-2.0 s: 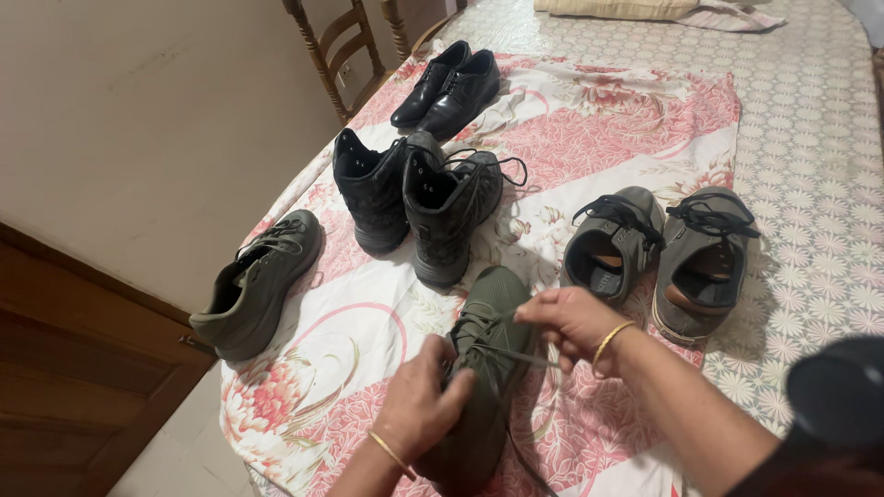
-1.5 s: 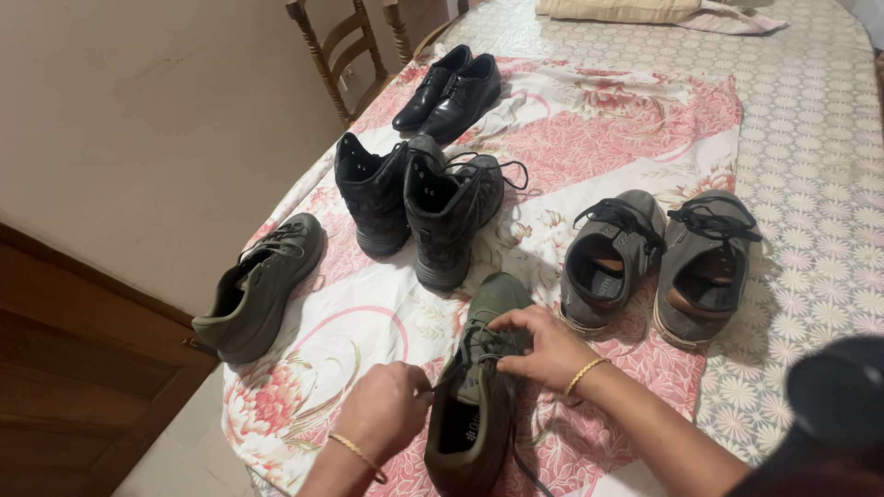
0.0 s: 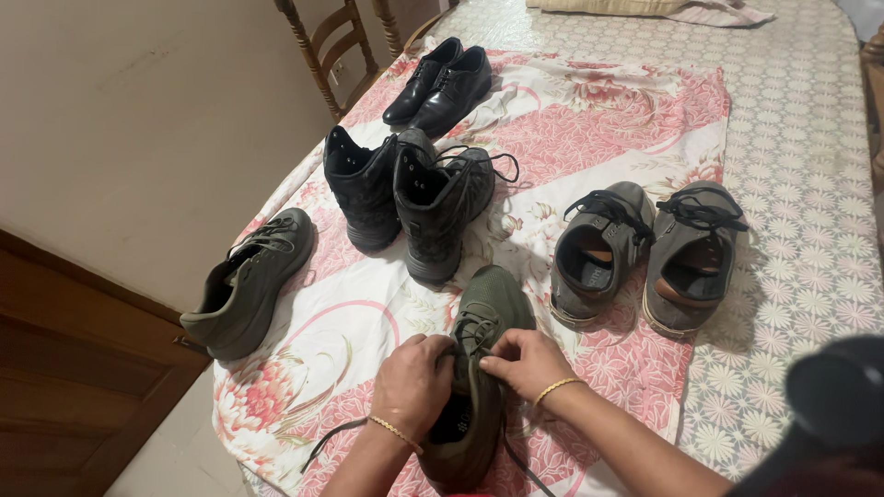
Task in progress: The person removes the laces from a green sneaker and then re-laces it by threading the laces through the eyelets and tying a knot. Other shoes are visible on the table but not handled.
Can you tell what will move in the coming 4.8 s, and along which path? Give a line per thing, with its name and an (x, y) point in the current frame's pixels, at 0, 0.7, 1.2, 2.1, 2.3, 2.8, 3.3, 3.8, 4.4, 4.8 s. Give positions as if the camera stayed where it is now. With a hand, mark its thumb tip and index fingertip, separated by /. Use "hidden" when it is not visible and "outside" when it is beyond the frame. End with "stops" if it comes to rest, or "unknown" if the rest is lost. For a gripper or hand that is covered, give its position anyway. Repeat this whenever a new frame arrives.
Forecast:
olive green sneaker: (477, 373) (473, 375) (475, 370) (474, 368) (474, 368) (483, 366) (486, 356) (487, 355) (490, 353) (498, 347)
olive green shoelace: (474, 342) (470, 351) (469, 343) (476, 338) (477, 337) (480, 339) (480, 334) (477, 338) (462, 338) (451, 305)
left hand: (449, 357)/(450, 347) (404, 352)/(409, 359) (373, 347)/(378, 357) (387, 392)/(385, 408) (394, 389)/(390, 399) (456, 364)/(456, 342) (454, 361)/(450, 342) (450, 359)/(439, 346) (439, 347)/(428, 354) (427, 306)/(426, 309)
right hand: (486, 364)/(500, 358) (517, 365)/(521, 378) (521, 370)/(527, 385) (506, 347)/(510, 355) (508, 352)/(504, 346) (502, 333)/(494, 325) (491, 364)/(499, 363) (503, 364)/(508, 365) (480, 345)/(463, 317) (474, 301)/(465, 290)

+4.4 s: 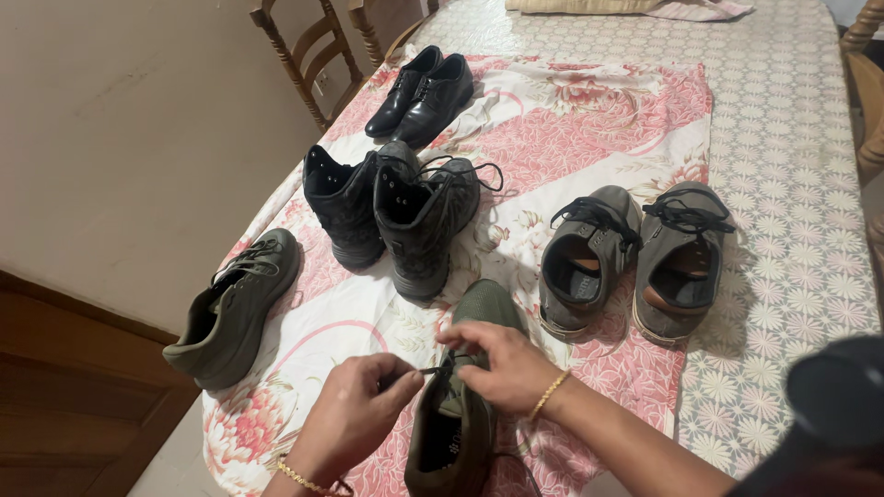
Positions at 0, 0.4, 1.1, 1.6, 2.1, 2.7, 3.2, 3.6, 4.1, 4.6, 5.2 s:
olive green sneaker: (464, 387) (469, 384) (469, 384) (469, 384) (458, 398) (461, 396) (461, 401) stops
olive green shoelace: (442, 366) (429, 332) (439, 358) (464, 356) (438, 381) (446, 370) (438, 375) (436, 379) (437, 373) (421, 365) (429, 361)
left hand: (416, 378)/(407, 384) (402, 336)/(402, 337) (370, 321)/(369, 307) (409, 423)/(434, 376) (432, 414)/(425, 394) (443, 421)/(434, 437) (441, 442)/(440, 428) (444, 454)/(442, 432) (408, 419)/(411, 413) (406, 368)/(415, 360) (407, 365)/(405, 365)
right hand: (461, 372)/(443, 342) (453, 325)/(443, 314) (402, 448)/(414, 456) (439, 440)/(448, 450) (453, 388)/(436, 371) (463, 380)/(453, 380) (454, 403)/(444, 374) (452, 410)/(442, 380) (451, 404)/(440, 372) (434, 368)/(423, 365) (443, 346)/(444, 338)

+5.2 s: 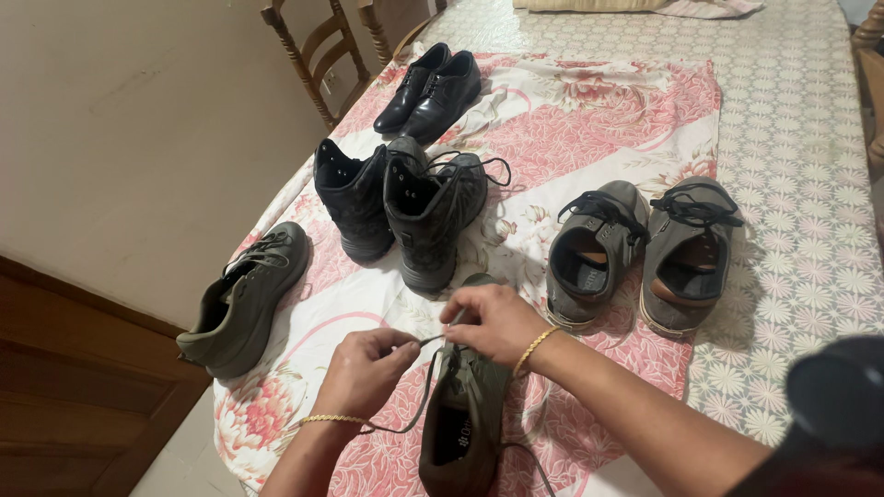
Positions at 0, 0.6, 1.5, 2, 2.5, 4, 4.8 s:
olive green shoelace: (435, 345) (459, 348) (464, 343) (462, 356) (466, 354) (521, 320) (469, 348)
left hand: (413, 348)/(412, 350) (405, 355)/(402, 359) (433, 344)/(429, 349) (407, 344)/(400, 348) (464, 405)/(460, 408) (458, 393)/(456, 366) (474, 398)/(475, 377)
right hand: (449, 331)/(450, 323) (490, 366)/(486, 352) (476, 380)/(482, 362) (490, 351)/(494, 361) (494, 346)/(495, 353) (819, 201)/(838, 182) (492, 373)/(486, 367)

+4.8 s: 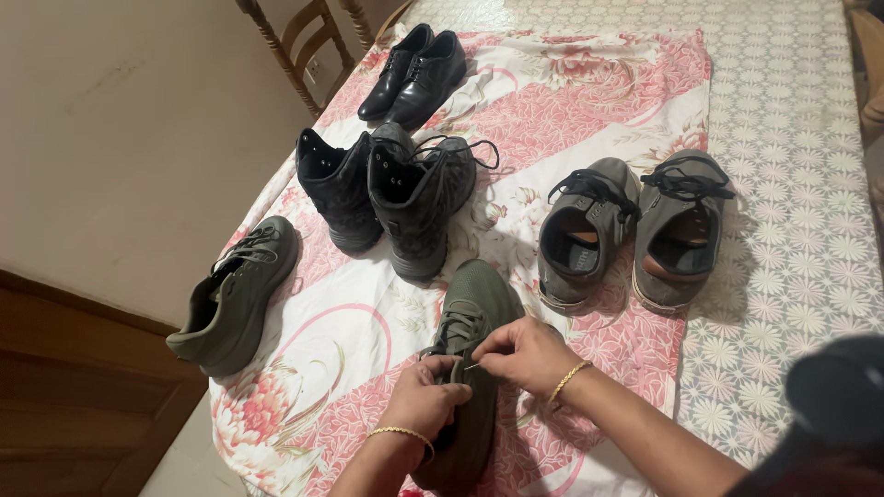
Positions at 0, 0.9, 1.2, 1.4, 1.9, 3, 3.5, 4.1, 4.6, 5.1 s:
left hand: (469, 389)/(470, 367) (462, 393)/(466, 384) (466, 395)/(471, 384) (468, 395)/(471, 383) (469, 399)/(475, 369) (455, 369)/(458, 366) (467, 374)/(462, 367) (475, 377)/(473, 368) (460, 367)/(455, 358) (464, 370)/(462, 365)
right hand: (485, 364)/(480, 357) (485, 355)/(487, 349) (483, 353)/(486, 348) (481, 352)/(485, 347) (481, 352)/(483, 349) (474, 348)/(478, 347) (480, 350)/(485, 351) (478, 355)/(481, 353) (476, 355)/(478, 351) (484, 361)/(478, 342)

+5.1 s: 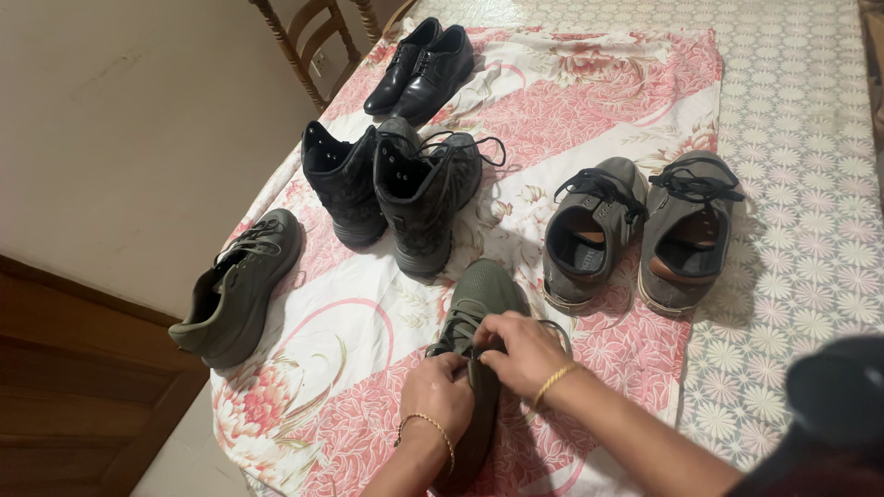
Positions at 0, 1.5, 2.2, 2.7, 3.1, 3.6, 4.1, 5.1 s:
olive green sneaker: (475, 370) (472, 376) (460, 382) (460, 382) (466, 382) (439, 410) (434, 415) (432, 422)
olive green shoelace: (461, 331) (463, 337) (421, 340) (458, 343) (464, 343) (432, 377) (441, 390) (430, 400)
left hand: (467, 367)/(466, 362) (436, 406)/(438, 383) (401, 346)/(396, 333) (424, 401)/(394, 389) (412, 391)/(418, 364) (365, 414)/(390, 373) (398, 429)/(408, 417) (387, 435)/(385, 438)
right hand: (488, 359)/(483, 340) (453, 384)/(448, 372) (429, 329)/(420, 327) (447, 270)/(446, 267) (451, 228)/(444, 232) (425, 271)/(416, 264) (475, 367)/(475, 357) (456, 434)/(468, 422)

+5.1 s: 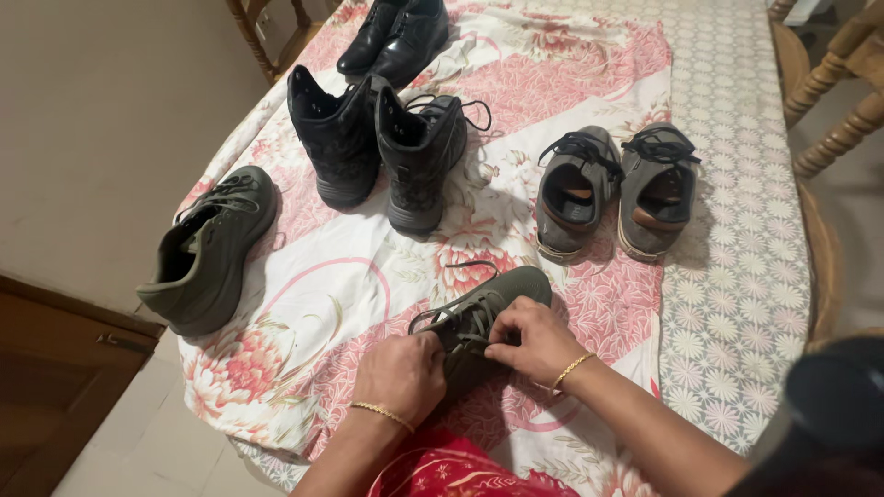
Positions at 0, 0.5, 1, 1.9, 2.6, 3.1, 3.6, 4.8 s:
olive green sneaker: (472, 342) (458, 358) (455, 355) (466, 341) (458, 354) (458, 354) (471, 338) (463, 351)
olive green shoelace: (470, 323) (465, 335) (456, 340) (471, 325) (467, 337) (463, 334) (472, 330) (464, 334)
left hand: (437, 352)/(432, 357) (383, 368)/(380, 366) (326, 359)/(326, 355) (440, 358)/(451, 353) (363, 367)/(364, 356) (349, 340)/(360, 323) (441, 354)/(442, 354) (374, 357)/(372, 355)
right hand: (492, 354)/(501, 343) (500, 345)/(504, 349) (504, 317)/(504, 331) (516, 319)/(516, 344) (514, 327)/(508, 344) (507, 338)/(498, 345) (498, 337)/(496, 340) (498, 350)/(486, 353)

